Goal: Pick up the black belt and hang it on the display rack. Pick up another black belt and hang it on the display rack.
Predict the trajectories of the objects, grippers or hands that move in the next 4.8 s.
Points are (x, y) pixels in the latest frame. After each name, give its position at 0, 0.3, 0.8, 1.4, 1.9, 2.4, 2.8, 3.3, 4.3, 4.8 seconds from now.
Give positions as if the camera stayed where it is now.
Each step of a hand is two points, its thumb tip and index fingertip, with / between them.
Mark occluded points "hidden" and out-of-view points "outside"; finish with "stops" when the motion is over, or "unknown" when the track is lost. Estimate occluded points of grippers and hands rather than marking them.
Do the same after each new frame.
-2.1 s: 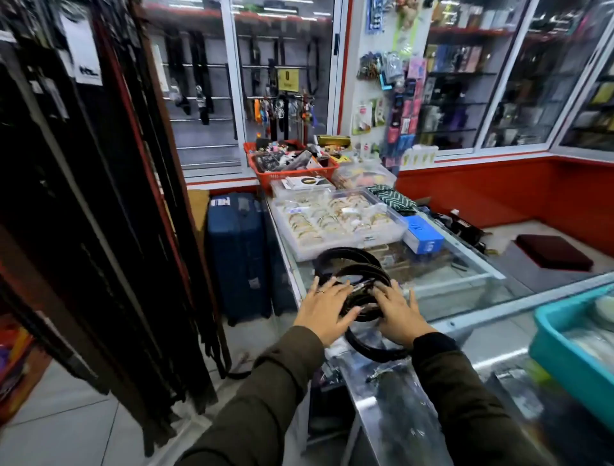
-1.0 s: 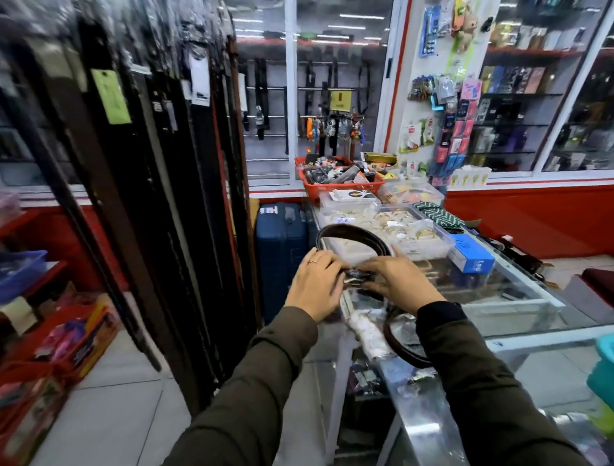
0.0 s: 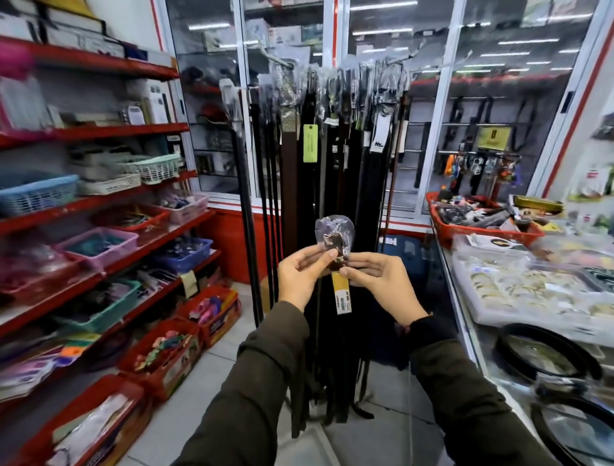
black belt with yellow tag: (334, 322) (308, 284) (289, 217) (283, 217) (286, 239) stops
black belt with yellow tag: (576, 430) (576, 430) (576, 430) (576, 430) (576, 430) (576, 430) (576, 430) (611, 448) (450, 372) (368, 362)
left hand: (333, 254)/(329, 245) (304, 201)/(305, 193) (264, 97)/(263, 93) (268, 95)/(267, 94) (287, 164)/(279, 130) (356, 272)/(354, 241) (454, 367)/(454, 331) outside/(584, 444) (423, 335)/(402, 314) (363, 307)/(359, 297)
right hand: (341, 271)/(343, 256) (313, 208)/(318, 199) (279, 97)/(282, 90) (281, 99)/(285, 96) (320, 160)/(325, 133) (381, 268)/(392, 241) (521, 395)/(522, 359) outside (450, 369)/(447, 365) (381, 318)/(372, 313)

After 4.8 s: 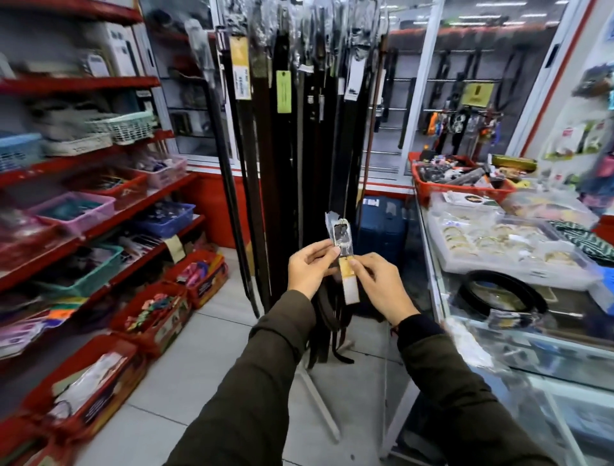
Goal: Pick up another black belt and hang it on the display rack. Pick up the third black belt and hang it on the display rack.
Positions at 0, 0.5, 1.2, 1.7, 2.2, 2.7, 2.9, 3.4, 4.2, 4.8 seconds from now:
black belt with yellow tag: (341, 303) (289, 262) (247, 171) (255, 137) stops
black belt with yellow tag: (502, 298) (502, 298) (502, 298) (502, 298) (502, 298) (502, 298) (502, 298) (501, 299) (447, 279) (392, 280)
left hand: (335, 252)/(332, 244) (277, 172)/(276, 162) (220, 13)/(223, 16) (229, 49)/(223, 35) (330, 171)/(329, 146) (426, 256)/(426, 238) (463, 290)/(460, 269) (488, 321)/(484, 307) (430, 264)/(419, 242) (388, 224)/(380, 223)
right hand: (352, 261)/(344, 258) (293, 175)/(291, 170) (241, 20)/(241, 22) (267, 62)/(260, 54) (354, 170)/(362, 146) (456, 263)/(458, 240) (503, 311)/(506, 278) (512, 324)/(505, 316) (447, 280)/(445, 274) (396, 242)/(398, 234)

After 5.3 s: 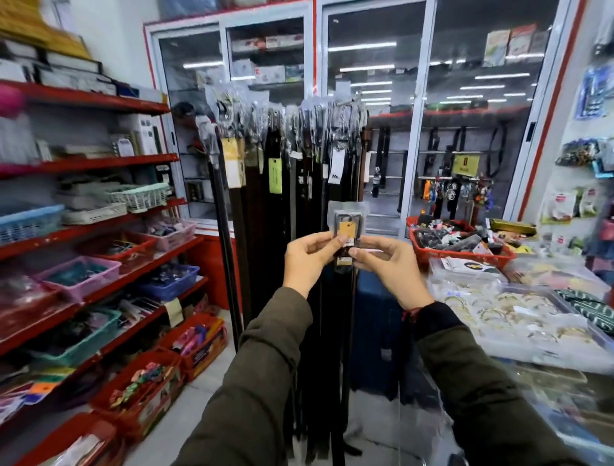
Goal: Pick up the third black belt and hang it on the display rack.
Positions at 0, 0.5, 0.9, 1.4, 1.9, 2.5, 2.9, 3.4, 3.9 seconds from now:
black belt with yellow tag: (343, 327) (344, 252) (355, 233) (357, 235) (360, 236) (340, 236) stops
left hand: (342, 238)/(336, 235) (343, 154)/(338, 148) (356, 129)/(349, 126) (354, 130)/(347, 130) (344, 142)/(338, 133) (337, 170)/(335, 142) (305, 177)/(300, 143) (225, 177)/(221, 146) (241, 180)/(235, 149)
right hand: (353, 252)/(354, 241) (358, 157)/(358, 150) (370, 128)/(374, 124) (366, 129)/(369, 125) (375, 139)/(370, 133) (349, 177)/(352, 145) (321, 176)/(332, 143) (240, 185)/(241, 153) (246, 185)/(249, 152)

